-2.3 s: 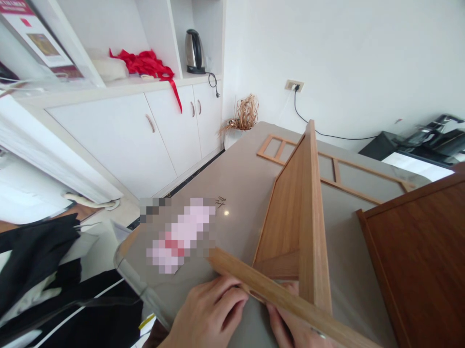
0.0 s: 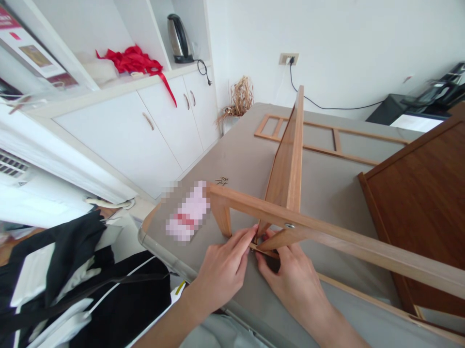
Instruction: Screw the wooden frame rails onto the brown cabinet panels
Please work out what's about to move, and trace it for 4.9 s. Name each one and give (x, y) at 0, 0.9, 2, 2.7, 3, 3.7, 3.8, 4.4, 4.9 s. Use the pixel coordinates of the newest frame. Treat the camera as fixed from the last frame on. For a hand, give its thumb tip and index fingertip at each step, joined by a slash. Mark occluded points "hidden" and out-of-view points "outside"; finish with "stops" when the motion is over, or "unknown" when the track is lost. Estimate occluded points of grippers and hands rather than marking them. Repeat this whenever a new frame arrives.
wooden rail frame with attached panels: (296, 223) (303, 219) (298, 218) (301, 222) (310, 218) (324, 213) (325, 214) (352, 214) (340, 212)
small metal hex key: hidden hidden hidden hidden hidden hidden hidden (280, 267) (272, 279)
left hand: (243, 250)/(258, 229) (245, 249)/(257, 223) (246, 247)/(259, 223) (245, 254)/(258, 225) (246, 253)/(259, 226) (248, 250)/(260, 225) (248, 250)/(260, 225) (247, 258)/(257, 228) (240, 261)/(237, 210)
right hand: (263, 252)/(261, 243) (262, 250)/(260, 244) (259, 252)/(262, 240) (260, 251)/(263, 241) (262, 251)/(263, 239) (262, 252)/(265, 245) (262, 252)/(265, 245) (288, 285)/(283, 273) (280, 291)/(272, 288)

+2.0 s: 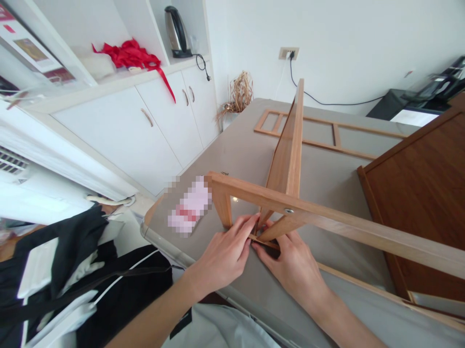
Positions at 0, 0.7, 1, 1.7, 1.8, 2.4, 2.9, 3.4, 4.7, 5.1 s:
wooden rail frame with attached panels: (296, 210) (299, 213) (309, 209) (322, 204) (323, 205) (349, 204) (337, 200) (361, 224) (340, 254) (379, 257)
small metal hex key: hidden hidden hidden hidden hidden (279, 256) (271, 268) (284, 272) outside outside
left hand: (246, 239)/(259, 215) (245, 246)/(257, 218) (246, 244)/(258, 218) (248, 241)/(260, 217) (248, 241)/(260, 217) (247, 249)/(257, 220) (240, 251)/(237, 202) (248, 252)/(258, 230) unknown
right hand: (259, 243)/(261, 231) (260, 242)/(262, 233) (261, 242)/(263, 231) (261, 243)/(264, 236) (261, 243)/(265, 236) (287, 273)/(282, 261) (279, 279)/(271, 276) (296, 279)/(289, 275) outside outside

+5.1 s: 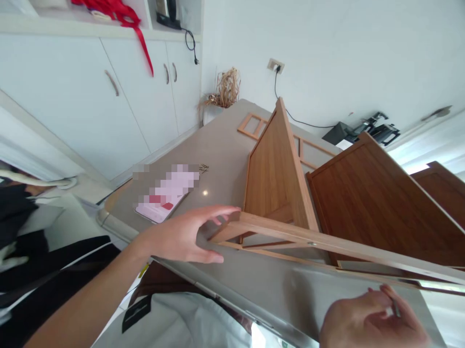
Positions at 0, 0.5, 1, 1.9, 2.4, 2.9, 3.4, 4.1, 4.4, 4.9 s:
wooden rail frame with attached panels: (316, 240) (329, 242) (337, 243) (339, 247) (342, 248) (343, 246) (343, 248) (346, 251) (344, 250) (342, 249)
small metal hex key: (393, 306) (244, 262) (238, 258) (241, 257) (239, 254) (244, 263) (238, 260) (238, 254) (239, 253) (242, 254)
left hand: (223, 261)/(235, 213) (230, 252)/(245, 225) (229, 247)/(243, 230) stops
right hand: (376, 290)/(383, 288) (250, 270)/(245, 267) (245, 266)/(239, 262) (246, 264)/(246, 261) (245, 268)/(242, 259) (249, 273)/(245, 266) (244, 266)/(240, 263) (242, 261)/(242, 261) (245, 264)/(246, 256) (250, 268)/(246, 255)

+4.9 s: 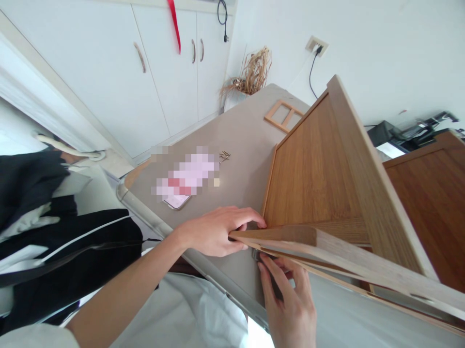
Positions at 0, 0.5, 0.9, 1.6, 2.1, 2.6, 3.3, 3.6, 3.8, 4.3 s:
wooden rail frame with attached panels: (411, 285) (409, 284) (408, 283) (402, 277) (399, 276) (401, 273) (401, 271) stops

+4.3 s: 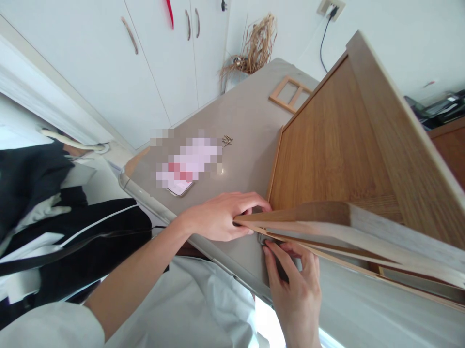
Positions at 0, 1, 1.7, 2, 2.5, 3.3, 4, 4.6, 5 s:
wooden rail frame with attached panels: (421, 253) (424, 252) (419, 250) (420, 254) (427, 243) outside outside outside outside
small metal hex key: (262, 241) (260, 242) (259, 240) (262, 241) (265, 246) (266, 249) (259, 254) (279, 260) (272, 261)
left hand: (249, 230)/(268, 214) (251, 229)/(269, 214) (251, 230)/(268, 214) (251, 229)/(268, 214) (256, 237)/(266, 220) (276, 230)/(274, 219) (281, 238)/(278, 228) (279, 239)/(270, 235) (276, 239)/(264, 236)
right hand: (270, 250)/(269, 242) (267, 256)/(263, 247) (267, 250)/(270, 246) (270, 250)/(274, 246) (274, 253)/(283, 248) (268, 261)/(275, 254) (250, 260)/(257, 255) (278, 267)/(292, 262) (284, 273)/(284, 264)

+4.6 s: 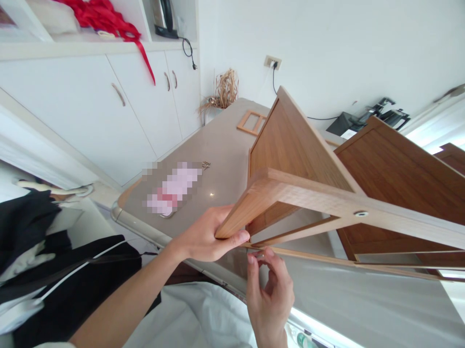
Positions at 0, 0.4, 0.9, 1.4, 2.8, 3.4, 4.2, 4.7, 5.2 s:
wooden rail frame with attached panels: (362, 211) (355, 215) (379, 210) (389, 208) (338, 210) (343, 212) (358, 199) (370, 189) (379, 199)
small metal hex key: (253, 252) (251, 258) (251, 258) (245, 256) (252, 247) (251, 256) (245, 256) (242, 250) (240, 255)
left hand: (247, 234)/(243, 234) (246, 235)/(239, 236) (246, 231)/(238, 235) (246, 232)/(240, 238) (244, 230)/(246, 224) (248, 235)/(245, 229) unknown
right hand: (254, 260)/(260, 251) (262, 266)/(260, 258) (259, 265)/(259, 257) (240, 270)/(237, 265) (257, 263)/(263, 253) (261, 262)/(265, 253) (253, 265)/(259, 263) (244, 268)/(238, 263) (227, 264)/(224, 254)

